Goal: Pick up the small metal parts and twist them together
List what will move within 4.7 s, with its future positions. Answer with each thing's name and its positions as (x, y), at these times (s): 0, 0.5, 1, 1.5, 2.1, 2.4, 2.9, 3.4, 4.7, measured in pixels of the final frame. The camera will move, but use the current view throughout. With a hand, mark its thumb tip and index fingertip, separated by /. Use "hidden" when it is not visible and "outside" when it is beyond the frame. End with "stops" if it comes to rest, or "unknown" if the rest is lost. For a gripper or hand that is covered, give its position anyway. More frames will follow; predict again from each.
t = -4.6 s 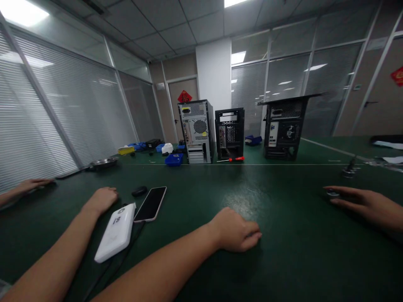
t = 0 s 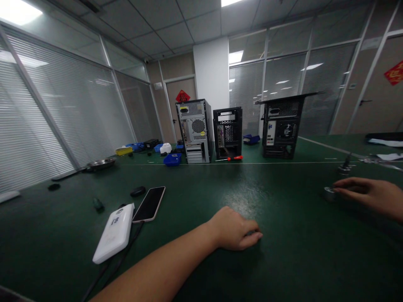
small round metal part: (328, 194) (325, 192) (325, 192) (325, 192) (325, 192) (327, 193) (299, 195) (257, 227) (262, 229)
right hand: (338, 189)/(338, 186) (333, 191)/(329, 186) (329, 189)/(325, 184) (330, 190)/(326, 184) (326, 187)/(328, 190) (329, 198)/(323, 189) (305, 203)/(291, 188) (276, 235)/(255, 226) (265, 235)/(259, 234)

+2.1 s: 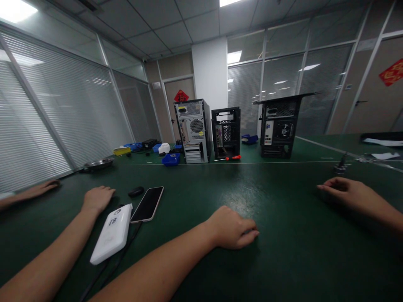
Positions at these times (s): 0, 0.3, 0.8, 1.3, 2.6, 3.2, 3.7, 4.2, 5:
small round metal part: (321, 191) (323, 192) (295, 194) (255, 226) (260, 227) (301, 205) (327, 192) stops
right hand: (322, 186)/(324, 189) (325, 196)/(319, 188) (302, 201)/(288, 187) (273, 234)/(252, 225) (262, 233)/(256, 233) (317, 184)/(316, 186) (329, 176)/(328, 174) (331, 187)/(331, 184) (327, 189)/(326, 186)

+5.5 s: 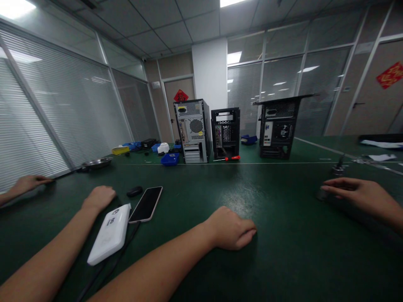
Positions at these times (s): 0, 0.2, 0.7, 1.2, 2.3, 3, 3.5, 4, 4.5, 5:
small round metal part: (322, 194) (322, 194) (321, 195) (322, 195) (261, 229) (262, 221) (257, 226) (291, 213) (319, 202) (342, 193)
right hand: (327, 187)/(327, 186) (326, 186)/(326, 185) (323, 189)/(323, 190) (328, 188)/(322, 187) (265, 236)/(256, 227) (269, 230)/(255, 217) (259, 233)/(256, 233) (278, 212)/(273, 212) (333, 182)/(328, 186) (354, 177)/(351, 172)

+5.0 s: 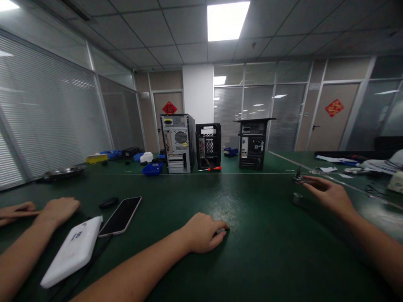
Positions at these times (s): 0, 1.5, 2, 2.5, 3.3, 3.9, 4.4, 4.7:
small round metal part: (297, 198) hidden (294, 197) (286, 195) (233, 230) (234, 226) (231, 230) (248, 221)
left hand: (225, 235)/(229, 229) (224, 237)/(229, 230) (224, 237)/(229, 230) (225, 237)/(229, 230) (227, 237)/(223, 229) (227, 235)/(222, 233) (228, 237)/(226, 235) (227, 241)/(227, 231)

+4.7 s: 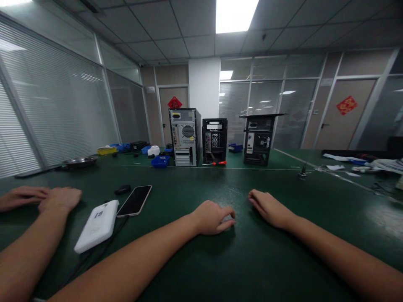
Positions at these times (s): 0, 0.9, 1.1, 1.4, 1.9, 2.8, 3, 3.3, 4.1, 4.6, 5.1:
small round metal part: (253, 208) (283, 196) (288, 194) (288, 194) (287, 194) (287, 193) (288, 195) (288, 195) (244, 212) (243, 208) (237, 218)
right hand: (251, 201)/(249, 202) (280, 186)/(281, 182) (289, 180)/(289, 177) (293, 184)/(291, 184) (289, 185)/(287, 185) (286, 188)/(287, 189) (286, 187)/(288, 186) (287, 190)/(283, 187) (245, 217)/(238, 209) (247, 209)/(236, 204) (243, 224)/(233, 217)

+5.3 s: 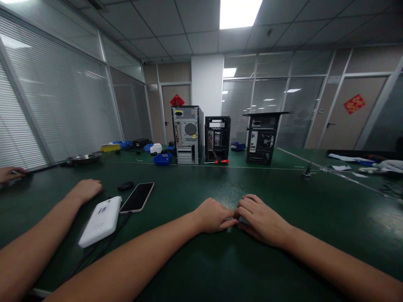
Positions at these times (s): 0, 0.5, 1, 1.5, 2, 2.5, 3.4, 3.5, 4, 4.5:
small round metal part: (240, 216) (257, 208) (271, 201) (283, 195) (282, 194) (282, 194) (281, 193) (281, 193) (277, 190) (254, 202)
right hand: (240, 223)/(237, 220) (249, 209)/(246, 210) (275, 189)/(274, 192) (281, 184)/(282, 183) (286, 188)/(282, 185) (284, 190)/(278, 186) (283, 187)/(277, 185) (282, 187)/(276, 184) (278, 194)/(271, 182) (254, 209)/(247, 194)

